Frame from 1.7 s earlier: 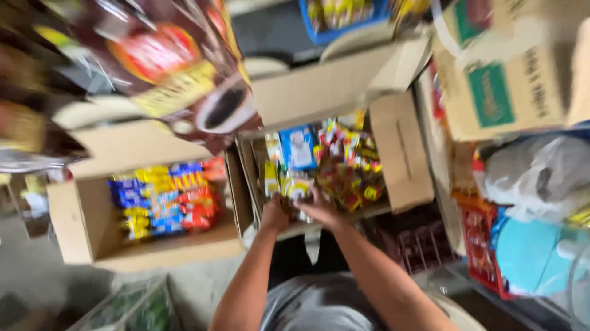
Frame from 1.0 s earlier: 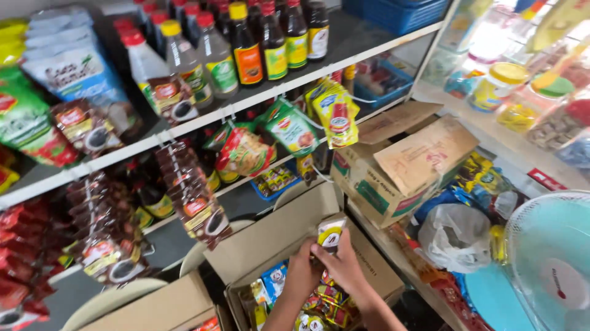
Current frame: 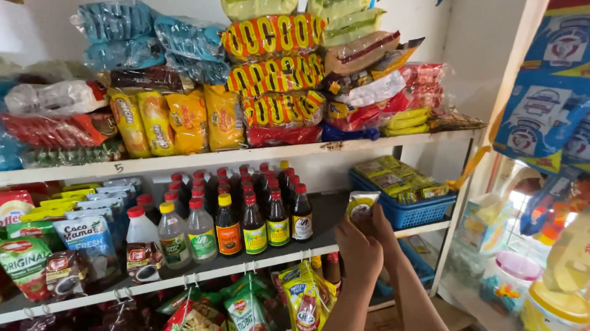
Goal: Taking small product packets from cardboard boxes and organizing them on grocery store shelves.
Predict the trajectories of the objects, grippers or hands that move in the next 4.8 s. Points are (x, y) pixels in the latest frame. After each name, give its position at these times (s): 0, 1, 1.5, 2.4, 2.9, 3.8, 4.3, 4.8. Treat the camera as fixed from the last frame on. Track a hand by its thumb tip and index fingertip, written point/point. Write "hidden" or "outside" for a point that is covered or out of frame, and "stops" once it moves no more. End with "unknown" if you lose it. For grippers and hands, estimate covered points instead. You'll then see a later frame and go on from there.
yellow and white patis pouch: (361, 208) (303, 198) (297, 197) (298, 198) (300, 197) (304, 190) stops
left hand: (365, 237)/(348, 214) (343, 231)/(339, 226) (329, 224)/(314, 210) (325, 228)/(312, 218) (325, 227)/(314, 216) (388, 288)/(390, 291) outside outside
right hand: (380, 207)/(358, 212) (310, 203)/(307, 197) (309, 201)/(306, 205) (302, 211)/(306, 200) (304, 216)/(308, 209) (391, 282)/(392, 278) outside outside

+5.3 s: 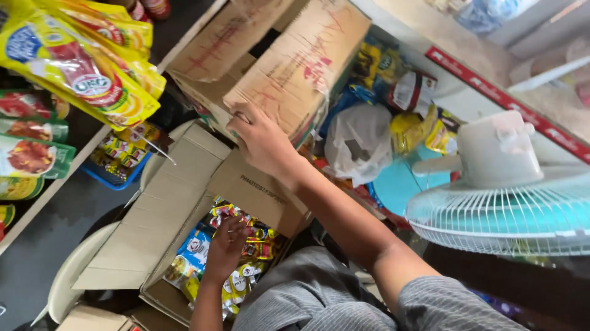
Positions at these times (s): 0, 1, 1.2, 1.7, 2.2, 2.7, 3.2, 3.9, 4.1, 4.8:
yellow and white patis pouch: hidden (238, 268) (253, 262) (240, 262) (148, 289) hidden hidden outside outside outside
yellow and white patis pouch: hidden (226, 275) (228, 277) (215, 275) (150, 286) (73, 198) outside outside outside outside
left hand: (246, 231)/(241, 219) (230, 294)/(226, 291) (236, 282)/(230, 282) (227, 280)/(226, 283) (179, 290)/(146, 269) (136, 187)/(55, 156) outside outside outside outside
right hand: (242, 141)/(231, 129) (245, 271)/(246, 266) (263, 264)/(260, 255) (248, 266)/(249, 268) (180, 268)/(167, 239) (187, 128)/(126, 59) outside outside outside outside

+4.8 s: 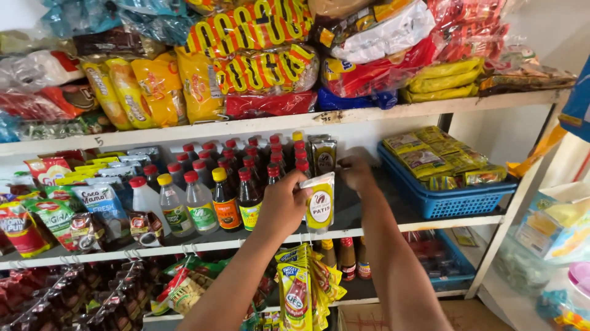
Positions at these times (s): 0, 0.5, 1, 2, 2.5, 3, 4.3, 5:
yellow and white patis pouch: (319, 201) (334, 176) (325, 172) (325, 155) stops
left hand: (311, 187)/(306, 180) (329, 185)/(310, 159) (352, 228)/(346, 223) (364, 224)/(358, 212) outside outside outside outside
right hand: (334, 168)/(339, 160) (333, 191)/(335, 181) (332, 181)/(335, 172) (354, 171)/(360, 165) outside outside outside outside

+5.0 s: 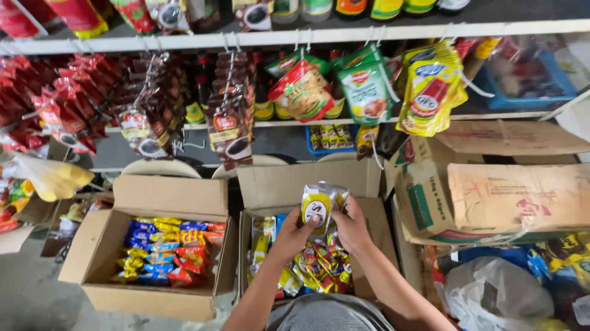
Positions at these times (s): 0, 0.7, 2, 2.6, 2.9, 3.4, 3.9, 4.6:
yellow and white patis pouch: (336, 204) (527, 111) outside outside outside hidden hidden hidden
yellow and white patis pouch: (316, 209) outside outside outside outside outside outside outside
left hand: (319, 220)/(319, 212) (487, 122)/(470, 103) outside outside outside (471, 19)/(476, 4) (470, 6)/outside (468, 153)/(481, 123)
right hand: (328, 207)/(328, 192) (501, 130)/(510, 109) outside outside outside outside outside (461, 1)/outside

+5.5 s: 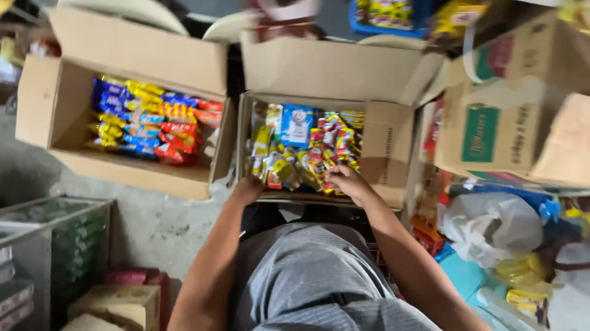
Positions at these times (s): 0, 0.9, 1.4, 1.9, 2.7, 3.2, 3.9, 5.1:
yellow and white patis pouch: hidden (297, 165) (309, 170) (318, 163) outside hidden hidden hidden
yellow and white patis pouch: hidden (283, 157) (273, 153) (281, 153) outside hidden hidden outside
left hand: (263, 185)/(262, 186) (292, 180)/(297, 168) (282, 169)/(279, 168) (291, 172)/(289, 163) (565, 277)/outside unknown
right hand: (328, 176)/(326, 174) (292, 179)/(297, 161) (310, 177)/(309, 167) (315, 168)/(317, 156) (575, 232)/outside unknown

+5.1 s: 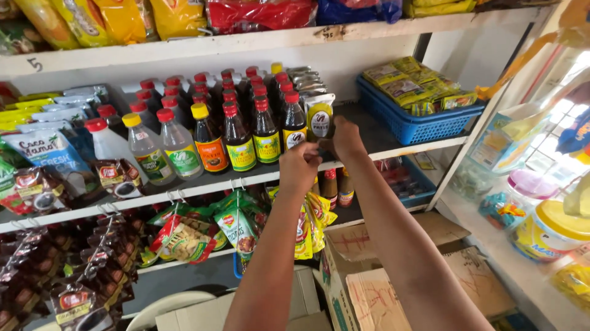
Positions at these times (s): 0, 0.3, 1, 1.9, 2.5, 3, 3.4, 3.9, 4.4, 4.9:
yellow and white patis pouch: (320, 118) (323, 121) hidden hidden hidden hidden hidden hidden (345, 128) (345, 128)
yellow and white patis pouch: hidden hidden hidden outside outside outside outside outside outside (315, 294)
yellow and white patis pouch: hidden hidden hidden outside outside outside outside outside outside (369, 292)
left hand: (320, 158)/(318, 146) (320, 157)/(317, 145) outside outside outside outside outside outside outside (337, 315)/(313, 294)
right hand: (321, 142)/(333, 126) (323, 146)/(337, 129) (330, 301)/outside outside outside outside outside outside outside (374, 304)/(379, 287)

